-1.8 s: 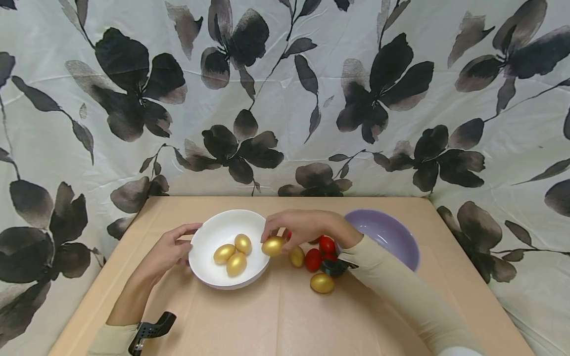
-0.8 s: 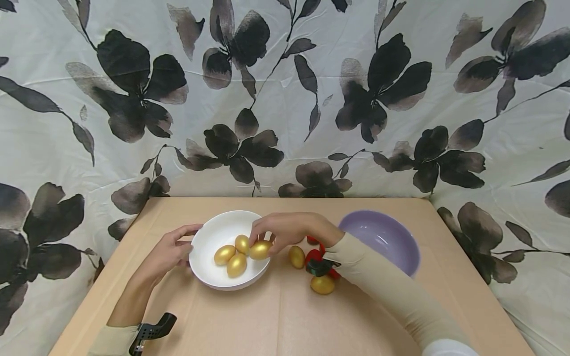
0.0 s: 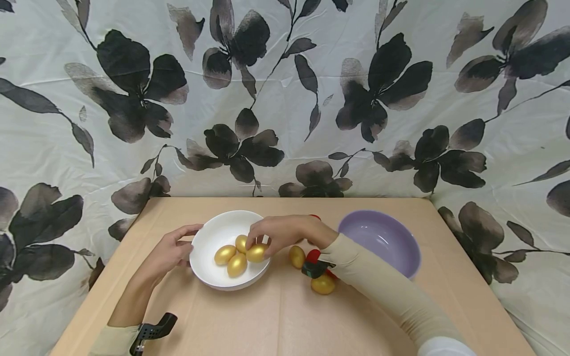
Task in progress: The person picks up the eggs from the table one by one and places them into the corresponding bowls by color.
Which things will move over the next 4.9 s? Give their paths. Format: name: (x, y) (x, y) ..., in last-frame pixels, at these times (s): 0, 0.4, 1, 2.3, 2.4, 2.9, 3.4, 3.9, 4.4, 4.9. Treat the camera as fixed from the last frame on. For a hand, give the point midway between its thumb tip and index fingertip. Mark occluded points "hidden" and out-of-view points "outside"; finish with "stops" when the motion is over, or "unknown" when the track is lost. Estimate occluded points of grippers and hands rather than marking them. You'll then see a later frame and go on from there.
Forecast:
right hand: (253, 255) (257, 248) (274, 242) (292, 251) (293, 252) (292, 254) (292, 256) (289, 261) stops

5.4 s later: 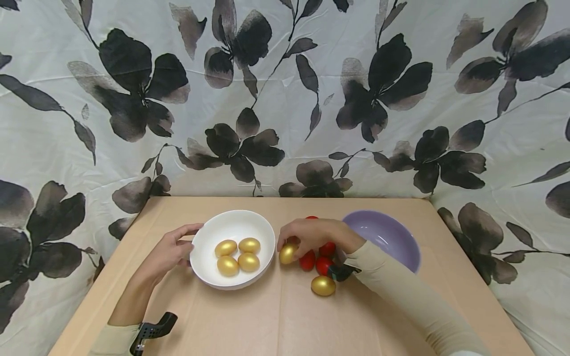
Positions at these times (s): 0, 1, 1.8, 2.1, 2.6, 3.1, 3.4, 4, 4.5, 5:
golden egg: (289, 253) (279, 237) (266, 238) (264, 240) (262, 244) (263, 246) (256, 248) stops
right hand: (285, 257) (276, 241) (263, 242) (260, 244) (258, 248) (258, 249) (262, 245) (282, 242) (293, 252) (303, 264)

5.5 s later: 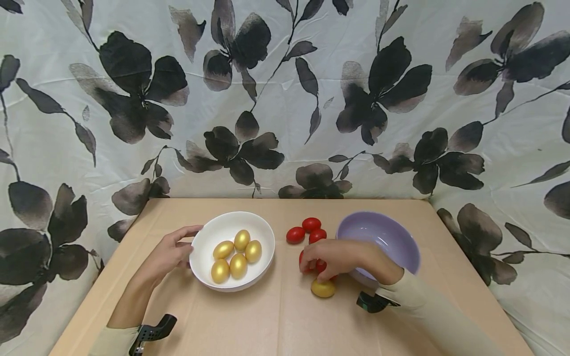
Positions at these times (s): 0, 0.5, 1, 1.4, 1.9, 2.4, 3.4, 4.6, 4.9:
golden egg: (323, 288) (323, 287) (323, 290) (322, 292) (320, 296) (315, 294) (306, 274) (282, 248) (276, 247)
right hand: (308, 281) (316, 288) (318, 293) (316, 298) (314, 304) (309, 303) (300, 281) (277, 254) (271, 252)

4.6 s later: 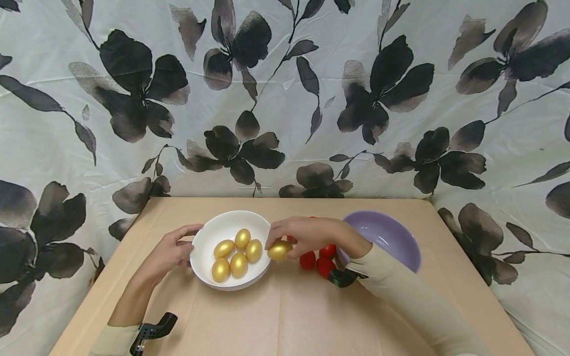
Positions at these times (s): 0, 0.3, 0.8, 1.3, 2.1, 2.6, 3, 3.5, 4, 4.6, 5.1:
golden egg: (280, 250) (274, 249) (266, 249) (259, 253) (257, 260) (251, 269) stops
left hand: (195, 238) (195, 238) (195, 239) (194, 239) (195, 238) (196, 237) (196, 239) (198, 225) (221, 220) (258, 230) (287, 237)
right hand: (275, 256) (269, 254) (261, 254) (256, 257) (256, 259) (265, 250) (281, 245) (306, 229) (350, 208) (388, 214) (403, 227)

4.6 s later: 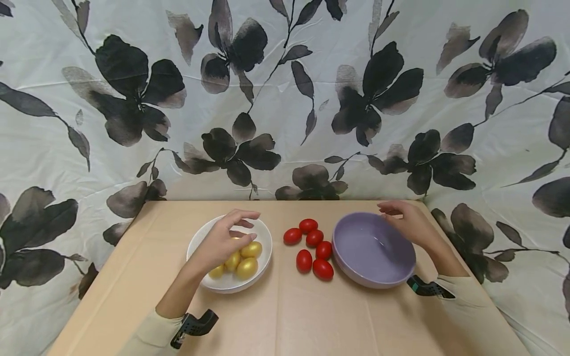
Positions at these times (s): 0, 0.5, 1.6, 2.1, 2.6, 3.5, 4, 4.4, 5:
left hand: (255, 227) (283, 235) (307, 251) (307, 253) (309, 256) stops
right hand: (381, 211) (395, 224) stops

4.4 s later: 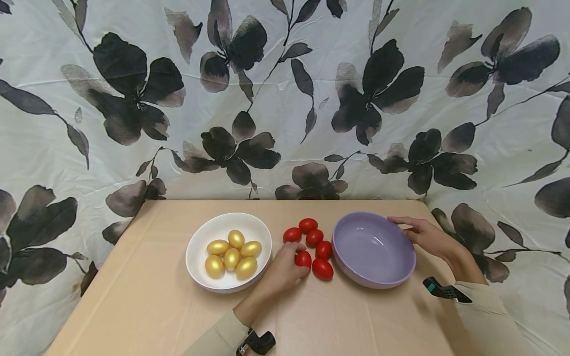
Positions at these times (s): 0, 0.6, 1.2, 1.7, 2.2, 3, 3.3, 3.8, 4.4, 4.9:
red egg: (303, 261) (306, 259) (312, 247) (320, 240) (333, 237) (353, 240) (355, 240) (360, 238) (363, 238) (365, 244)
left hand: (306, 260) (309, 258) (315, 247) (322, 239) (335, 235) (355, 240) (358, 240) (363, 238) (366, 239) (369, 247)

